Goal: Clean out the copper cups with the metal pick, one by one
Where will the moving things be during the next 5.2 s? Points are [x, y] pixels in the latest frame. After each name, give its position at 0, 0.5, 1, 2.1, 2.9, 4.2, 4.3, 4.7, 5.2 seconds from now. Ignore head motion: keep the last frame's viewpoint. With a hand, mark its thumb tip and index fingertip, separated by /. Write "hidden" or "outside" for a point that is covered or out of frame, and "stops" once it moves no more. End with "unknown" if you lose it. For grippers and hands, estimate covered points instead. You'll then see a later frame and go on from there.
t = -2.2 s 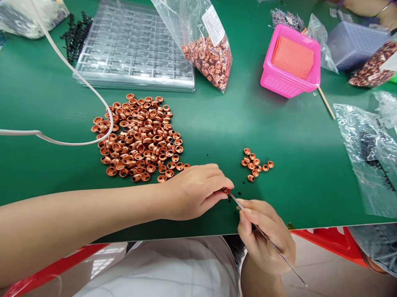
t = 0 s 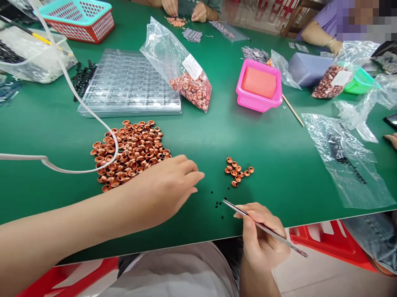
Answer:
metal tweezers (pick): [265, 229] [284, 236] [284, 235] [255, 216] [253, 217] [253, 229] [252, 230] [250, 230] [249, 231]
small copper cup: hidden hidden hidden [202, 197] [202, 197] [210, 198] [210, 200] stops
right hand: [246, 218]/[253, 216] [270, 225]/[275, 225] [269, 223]/[274, 223] [237, 211]/[238, 208] [236, 212]/[235, 209] [234, 220]/[236, 215] [232, 220]/[234, 214] [231, 219]/[230, 214] [229, 220]/[228, 214]

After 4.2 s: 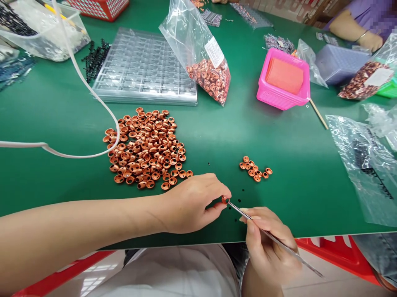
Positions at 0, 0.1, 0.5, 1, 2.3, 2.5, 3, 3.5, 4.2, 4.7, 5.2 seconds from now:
metal tweezers (pick): [275, 239] [273, 240] [270, 240] [269, 241] [274, 242] [273, 242] [271, 241] [271, 241] [270, 242] [271, 243] [268, 246]
right hand: [250, 225]/[257, 222] [248, 225]/[254, 221] [246, 224]/[250, 220] [243, 224]/[247, 220] [247, 224]/[251, 221] [247, 225]/[251, 222] [246, 225]/[250, 222] [246, 225]/[251, 221] [244, 224]/[247, 220] stops

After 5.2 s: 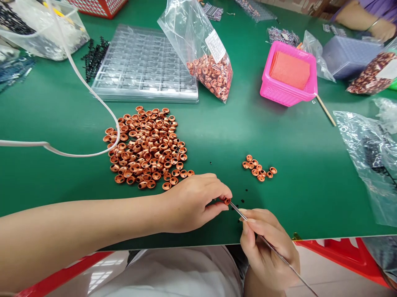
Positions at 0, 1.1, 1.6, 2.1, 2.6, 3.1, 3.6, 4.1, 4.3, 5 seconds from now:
metal tweezers (pick): [274, 250] [273, 252] [272, 252] [275, 250] [278, 249] [277, 247] [273, 248] [281, 241] [284, 242] [277, 244]

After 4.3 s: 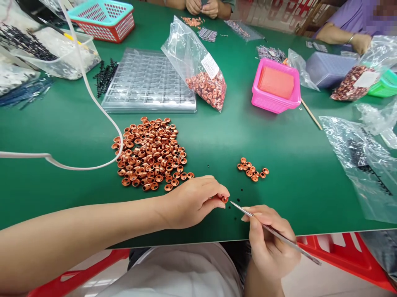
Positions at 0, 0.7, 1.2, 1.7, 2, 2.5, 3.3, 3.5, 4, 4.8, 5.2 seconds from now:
metal tweezers (pick): [275, 233] [268, 235] [267, 238] [272, 232] [270, 233] [273, 233] [275, 216] [278, 223] [280, 219] stops
small copper cup: [225, 199] [225, 200] [224, 201] [204, 186] [220, 177] [241, 166] hidden hidden hidden hidden hidden
left hand: [223, 200]/[227, 203] [223, 202]/[229, 202] [222, 200]/[227, 203] [203, 187]/[207, 189] [184, 174]/[193, 170] [241, 172]/[241, 166] [216, 189]/[224, 185] [219, 191]/[225, 189] stops
right hand: [251, 221]/[258, 219] [245, 222]/[248, 218] [243, 223]/[244, 219] [248, 222]/[254, 218] [248, 223]/[255, 219] [252, 223]/[260, 220] [256, 210]/[256, 208] [259, 215]/[260, 212] [260, 211]/[261, 209] [259, 212]/[260, 211] [257, 213]/[260, 211]

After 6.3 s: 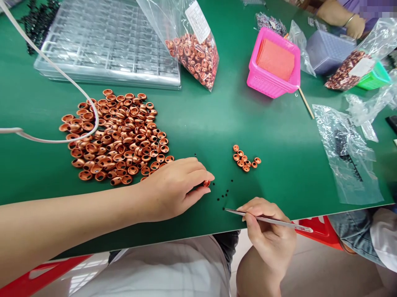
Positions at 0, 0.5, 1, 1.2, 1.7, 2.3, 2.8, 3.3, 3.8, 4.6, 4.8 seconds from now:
metal tweezers (pick): [268, 219] [267, 221] [267, 224] [275, 228] [259, 227] [256, 230] [253, 237] stops
small copper cup: [207, 183] [206, 184] [206, 184] [209, 189] [211, 193] stops
left hand: [207, 186]/[213, 184] [208, 187]/[212, 184] [209, 188]/[212, 185] [212, 194]/[212, 190] [214, 201]/[212, 195] [213, 199]/[215, 194] [210, 195]/[215, 194] stops
right hand: [247, 216]/[251, 215] [245, 216]/[248, 216] [245, 219]/[249, 217] [249, 219]/[255, 218] [233, 214]/[239, 212] [230, 215]/[233, 212] [229, 216]/[231, 215] [229, 216]/[230, 213] [233, 216]/[237, 213] [232, 214]/[235, 212] [230, 215]/[232, 213]

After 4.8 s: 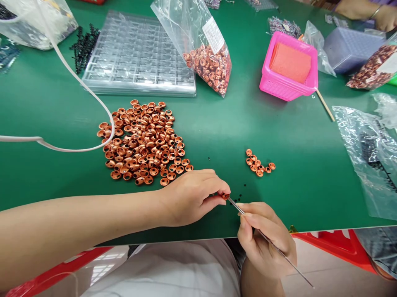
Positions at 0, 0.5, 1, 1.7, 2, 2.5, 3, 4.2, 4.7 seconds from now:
metal tweezers (pick): [270, 242] [271, 245] [270, 241] [276, 241] [273, 240] [276, 235] [274, 235] [287, 227] [292, 229]
small copper cup: [225, 196] [225, 196] [225, 196] [225, 202] [225, 197] [226, 195] [227, 197] hidden [251, 163]
left hand: [224, 197]/[228, 198] [223, 198]/[227, 198] [223, 197]/[228, 198] [223, 201]/[228, 207] [225, 198]/[229, 201] [225, 196]/[229, 198] [225, 196]/[231, 198] [191, 168]/[196, 166] [248, 165]/[247, 166]
right hand: [244, 220]/[247, 217] [245, 222]/[248, 220] [244, 220]/[247, 217] [247, 223]/[252, 221] [246, 220]/[248, 218] [249, 219]/[253, 216] [246, 219]/[250, 216] [263, 217]/[272, 215] [267, 217]/[277, 216]

